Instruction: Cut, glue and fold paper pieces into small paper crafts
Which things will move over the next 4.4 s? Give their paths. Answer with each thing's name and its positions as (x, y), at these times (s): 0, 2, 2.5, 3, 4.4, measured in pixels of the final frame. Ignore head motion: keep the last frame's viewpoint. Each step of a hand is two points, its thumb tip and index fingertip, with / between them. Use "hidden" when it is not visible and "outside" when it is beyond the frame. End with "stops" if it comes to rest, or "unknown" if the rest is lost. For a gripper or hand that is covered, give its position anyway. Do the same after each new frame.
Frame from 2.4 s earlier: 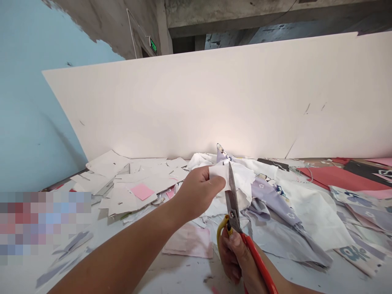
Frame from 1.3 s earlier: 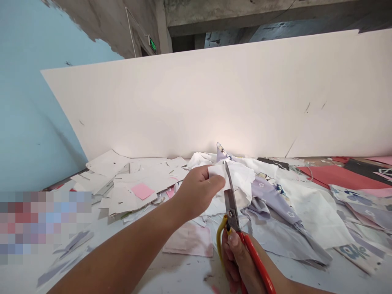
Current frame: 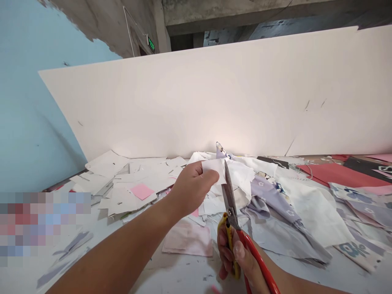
scissors with red and yellow handles: (233, 219) (233, 214) (233, 214) (238, 208) (236, 208)
small white square piece: (214, 169) (220, 179) (220, 179) (218, 176) (201, 232)
left hand: (212, 180)/(199, 183) (218, 189)/(203, 188) (217, 189)/(204, 187) (216, 187)/(201, 187) (194, 235)/(189, 231)
right hand: (236, 238)/(222, 250) (232, 222)/(232, 249) (229, 223)/(233, 252) (232, 213)/(231, 242) (223, 218)/(234, 222)

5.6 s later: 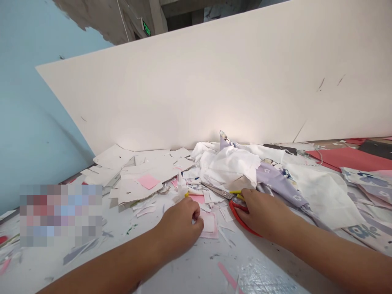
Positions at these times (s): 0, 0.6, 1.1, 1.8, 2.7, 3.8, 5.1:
white glue bottle with yellow label: (180, 198) (180, 198) (189, 199) (217, 193) (215, 204) (224, 205) (216, 212)
left hand: (196, 218)/(194, 221) (200, 223)/(205, 218) (202, 226)/(208, 215) (198, 215)/(208, 220) (188, 198)/(189, 200) (192, 201)/(195, 200) (119, 170)/(107, 168)
right hand: (238, 205)/(245, 208) (236, 202)/(234, 197) (189, 203)/(178, 201) (208, 203)/(206, 185) (213, 220)/(208, 218) (216, 216)/(220, 206) (217, 223)/(209, 218)

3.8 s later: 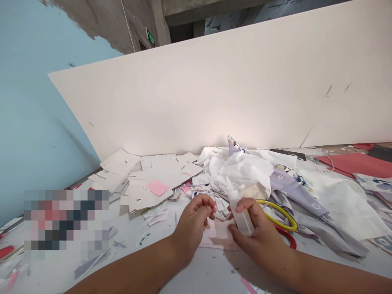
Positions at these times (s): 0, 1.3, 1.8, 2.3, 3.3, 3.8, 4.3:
white glue bottle with yellow label: (241, 214) (233, 221) (232, 228) (231, 225) (230, 227) (232, 222) (233, 222)
left hand: (209, 209)/(213, 208) (129, 175)/(116, 173) (213, 204)/(212, 199) (199, 188)/(197, 188) (198, 191)/(197, 197) (185, 191)/(186, 197) (180, 192)/(180, 201)
right hand: (235, 226)/(240, 215) (236, 233)/(230, 227) (240, 246)/(227, 238) (239, 242)/(227, 233) (241, 246)/(226, 236) (239, 239)/(228, 228) (237, 235)/(229, 226)

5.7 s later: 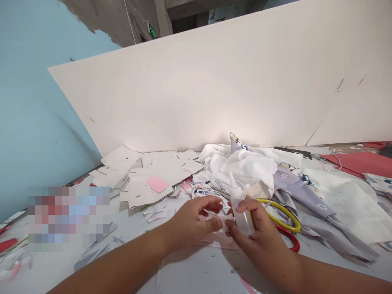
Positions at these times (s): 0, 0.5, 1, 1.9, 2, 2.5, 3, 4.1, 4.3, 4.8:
small white square piece: (219, 222) (219, 223) (212, 214) (207, 213) (209, 214) (217, 224) (213, 216) (213, 218) (208, 213) (201, 207)
white glue bottle with yellow label: (241, 212) (239, 212) (236, 212) (255, 222) (270, 225) (263, 184) (269, 222) (241, 196) (245, 193) (249, 188)
left hand: (221, 222)/(221, 202) (223, 219)/(234, 205) (216, 211)/(223, 201) (212, 208)/(215, 203) (211, 207)/(216, 202) (216, 212)/(228, 215) (212, 205)/(220, 204) (201, 193)/(231, 208) (207, 200)/(217, 201) (216, 217)/(211, 201)
right hand: (233, 219)/(239, 214) (231, 218)/(235, 215) (229, 227)/(230, 209) (247, 232)/(247, 212) (244, 225)/(244, 208) (264, 177)/(263, 192) (255, 228)/(248, 216) (236, 192)/(239, 204) (241, 185)/(244, 198) (242, 183)/(244, 189)

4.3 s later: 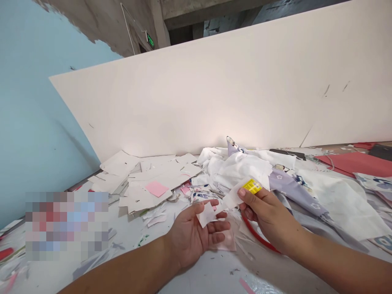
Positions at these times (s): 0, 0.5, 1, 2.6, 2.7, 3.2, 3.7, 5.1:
small white square piece: (206, 215) (200, 210) (208, 219) (210, 227) (209, 227) (209, 226) (208, 222) (209, 239)
white glue bottle with yellow label: (241, 194) (244, 189) (237, 214) (239, 241) (239, 237) (239, 241) (241, 232) (235, 243)
left hand: (206, 203)/(215, 203) (214, 219)/(209, 204) (230, 229)/(223, 217) (229, 250)/(237, 231) (229, 252)/(237, 233) (231, 254)/(233, 236) (231, 252)/(228, 224) (221, 284)/(226, 261)
right hand: (237, 187)/(241, 200) (238, 185)/(241, 191) (225, 224)/(222, 202) (230, 265)/(222, 234) (232, 261)/(223, 231) (230, 261)/(228, 230) (231, 237)/(226, 218) (226, 276)/(215, 232)

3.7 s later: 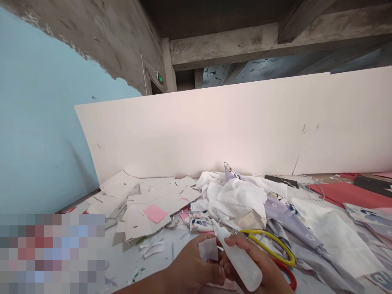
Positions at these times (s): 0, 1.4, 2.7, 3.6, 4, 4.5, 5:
small white square piece: (208, 249) (209, 269) (209, 268) (208, 247) (208, 250) stops
white glue bottle with yellow label: (239, 261) (234, 272) (235, 278) (251, 238) (237, 244) (232, 246) (230, 246)
left hand: (231, 281)/(228, 252) outside outside/(231, 279) (209, 232)/(221, 235) (211, 232)/(221, 235) (209, 228)/(223, 239) (208, 229)/(225, 241)
right hand: (230, 267)/(225, 245) outside/(215, 260) outside/(212, 273) (243, 242)/(239, 221) (229, 246)/(229, 239) (225, 246)/(226, 247) (222, 245)/(225, 248)

